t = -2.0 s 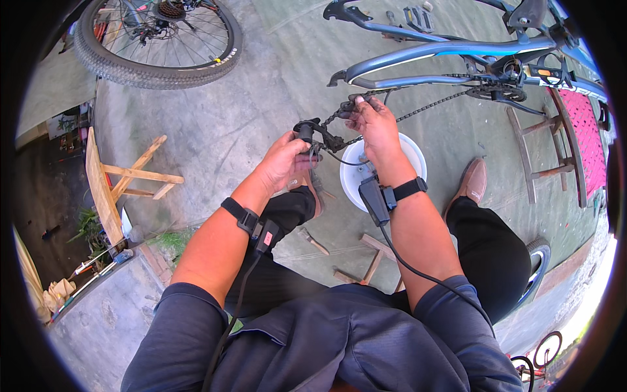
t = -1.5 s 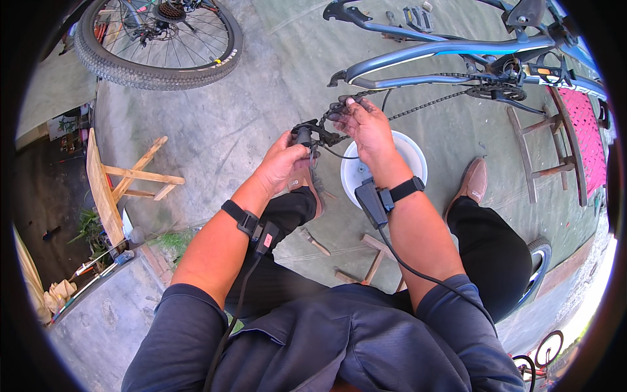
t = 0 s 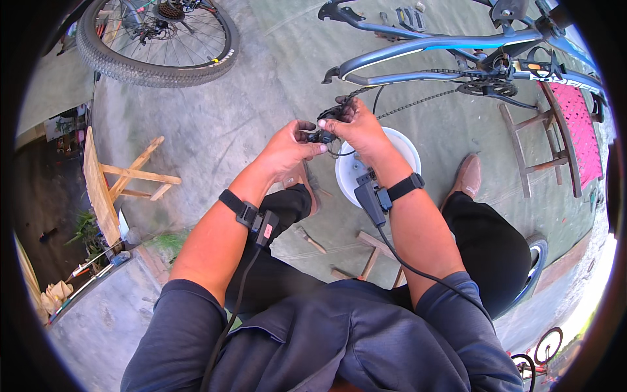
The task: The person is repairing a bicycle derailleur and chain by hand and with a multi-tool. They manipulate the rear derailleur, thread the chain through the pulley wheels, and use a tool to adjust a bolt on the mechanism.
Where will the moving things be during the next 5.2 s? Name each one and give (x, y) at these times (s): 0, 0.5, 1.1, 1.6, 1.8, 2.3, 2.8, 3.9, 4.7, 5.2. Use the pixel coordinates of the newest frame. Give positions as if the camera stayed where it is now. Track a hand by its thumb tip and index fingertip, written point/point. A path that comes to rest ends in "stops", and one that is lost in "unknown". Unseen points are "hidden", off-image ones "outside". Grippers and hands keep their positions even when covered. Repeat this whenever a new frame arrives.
black rear derailleur: (328, 125) (341, 116) (366, 106) (369, 112) (366, 111) (349, 120) (344, 118) (374, 144) (366, 123) (356, 127)
bicycle chain: (404, 107) (427, 107) (440, 101) (433, 101) (431, 101) (418, 103) (423, 100) (405, 105) (428, 99) (423, 100)
left hand: (324, 146)/(314, 128) (325, 127)/(325, 118) (345, 135)/(344, 128) (346, 133)/(343, 121) (343, 131)/(339, 120) (339, 141)/(334, 123) (335, 135)/(325, 119) (351, 131)/(351, 125) (341, 132)/(341, 130) (345, 142)/(337, 120)
right hand: (324, 119)/(334, 104) (353, 85)/(349, 93) (378, 73)/(370, 85) (386, 83)/(374, 96) (381, 86)/(371, 97) (364, 97)/(355, 106) (362, 112)/(365, 99) (403, 159)/(394, 127) (388, 136)/(375, 106) (377, 142)/(365, 110)

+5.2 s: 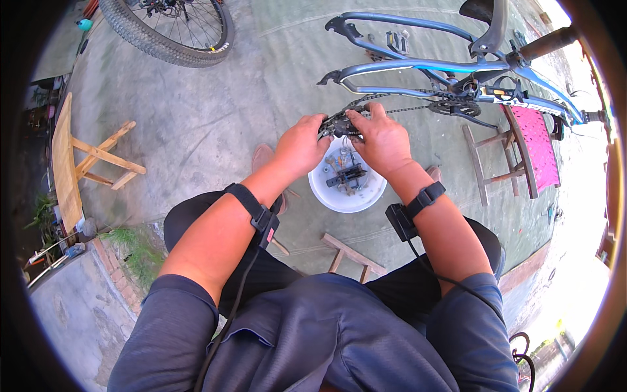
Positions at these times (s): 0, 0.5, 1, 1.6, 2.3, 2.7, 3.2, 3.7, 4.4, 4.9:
black rear derailleur: (340, 126) (335, 107) (326, 103) (316, 103) stops
bicycle chain: (402, 110) (383, 116) (380, 119) (376, 121) stops
left hand: (329, 140)/(323, 119) (323, 128)/(318, 120) (317, 122)/(320, 121) (311, 122)/(312, 122) (316, 123)/(319, 124) (315, 124)/(316, 124) stops
right hand: (357, 142)/(351, 113) (345, 149)/(338, 152) (337, 151)/(333, 151) (335, 159)/(332, 159) (399, 169)/(401, 150) (395, 166)/(397, 148) (397, 161)/(397, 144) (397, 162)/(398, 147) stops

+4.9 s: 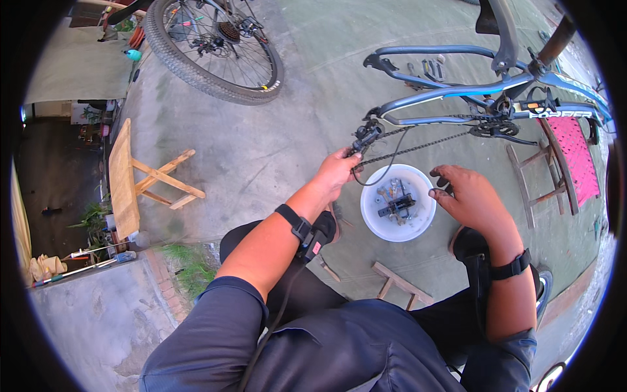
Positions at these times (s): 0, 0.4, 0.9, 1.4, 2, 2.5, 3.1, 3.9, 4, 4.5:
black rear derailleur: (366, 136) (365, 135) (366, 135) (365, 136) (364, 141) (364, 141) (382, 160) stops
bicycle chain: (416, 148) (416, 148) (417, 148) (416, 149) (417, 152) (417, 153) (447, 141) stops
left hand: (359, 155)/(361, 153) (357, 154)/(359, 153) (357, 154)/(360, 153) (357, 154)/(359, 152) (359, 161)/(362, 160) (358, 159)/(361, 159) (369, 174)/(372, 159) (366, 171)/(367, 152) stops
right hand: (436, 194)/(437, 177) (435, 193)/(436, 176) (434, 194)/(436, 176) (435, 195)/(436, 177) (433, 194)/(434, 176) (432, 192)/(433, 175) (395, 146)/(398, 150) (393, 152)/(396, 155) (393, 149)/(396, 154) (392, 145)/(398, 151)

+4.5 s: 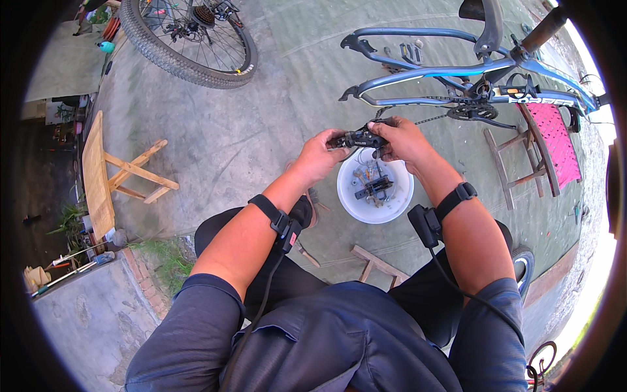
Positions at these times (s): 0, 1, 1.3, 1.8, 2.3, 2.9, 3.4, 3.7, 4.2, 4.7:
black rear derailleur: (362, 140) (363, 135) (363, 135) (364, 133) (364, 130) (363, 125) (361, 122) (361, 120) (359, 119) (355, 119)
left hand: (348, 152)/(347, 136) (351, 146)/(346, 130) (351, 147)/(346, 130) (351, 146)/(345, 128) (351, 143)/(346, 128) (349, 137)/(343, 124) (347, 135)/(342, 122) (346, 134)/(341, 121) (346, 133)/(340, 121) (342, 130)/(334, 118)
right hand: (370, 125)/(375, 131) (373, 119)/(380, 125) (374, 119)/(379, 125) (375, 118)/(379, 126) (377, 115)/(377, 126) (378, 112)/(377, 114) (381, 115)/(378, 112) (385, 116)/(379, 111) (380, 114)/(375, 111) (372, 116)/(368, 116)

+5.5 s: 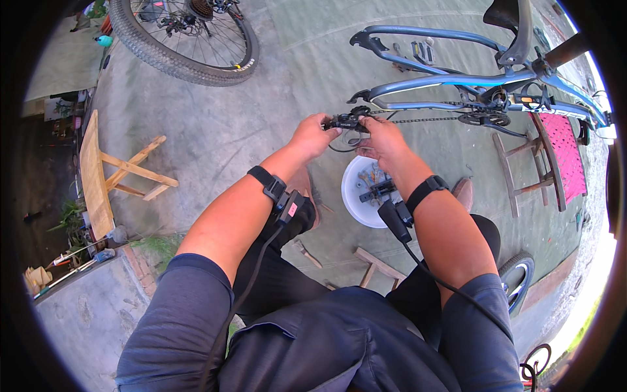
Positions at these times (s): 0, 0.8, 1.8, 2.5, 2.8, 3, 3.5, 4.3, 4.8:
black rear derailleur: (348, 121) (350, 116) (352, 112) (352, 109) (352, 109) (352, 112) (354, 135) (358, 145) (355, 141)
bicycle chain: (419, 121) (421, 123) (410, 121) (411, 120) (410, 120) (411, 120) (406, 122) stops
left hand: (338, 131)/(330, 122) (339, 124)/(331, 113) (339, 121)/(332, 111) (342, 118)/(334, 108) (342, 119)/(335, 110) (342, 122)/(333, 113) (340, 143)/(333, 129) (341, 150)/(340, 137) (341, 149)/(336, 135)
right hand: (361, 117)/(358, 120) (365, 114)/(361, 117) (420, 136)/(417, 132) (426, 136)/(423, 132) (427, 135)/(423, 131) (427, 134)/(422, 130) (425, 135)/(420, 130) (420, 136)/(416, 131) (419, 135)/(415, 131)

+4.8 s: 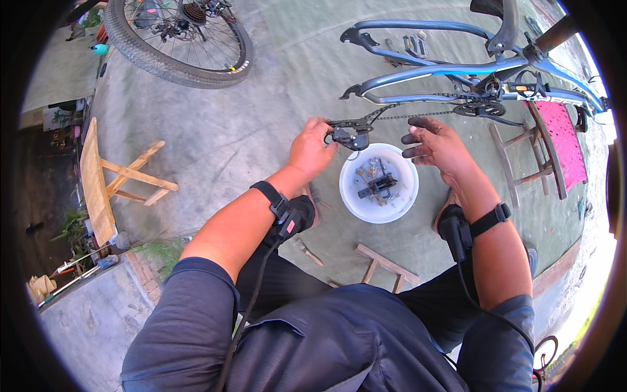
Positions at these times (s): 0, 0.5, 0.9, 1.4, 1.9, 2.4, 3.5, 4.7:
black rear derailleur: (350, 137) (342, 129) (338, 121) (339, 118) (348, 113) stops
bicycle chain: (400, 117) (403, 119) (395, 122) (395, 122) (412, 116) stops
left hand: (336, 145)/(331, 132) (332, 139)/(324, 126) (330, 137)/(326, 132) (329, 134)/(325, 128) (336, 125)/(326, 116) (335, 117)/(327, 108) (335, 116)/(326, 108) (336, 121)/(327, 115)
right hand: (413, 127)/(409, 124) (414, 127)/(410, 124) (414, 126)/(410, 123) (398, 130)/(398, 124) (358, 114)/(358, 115) (360, 104)/(357, 111) stops

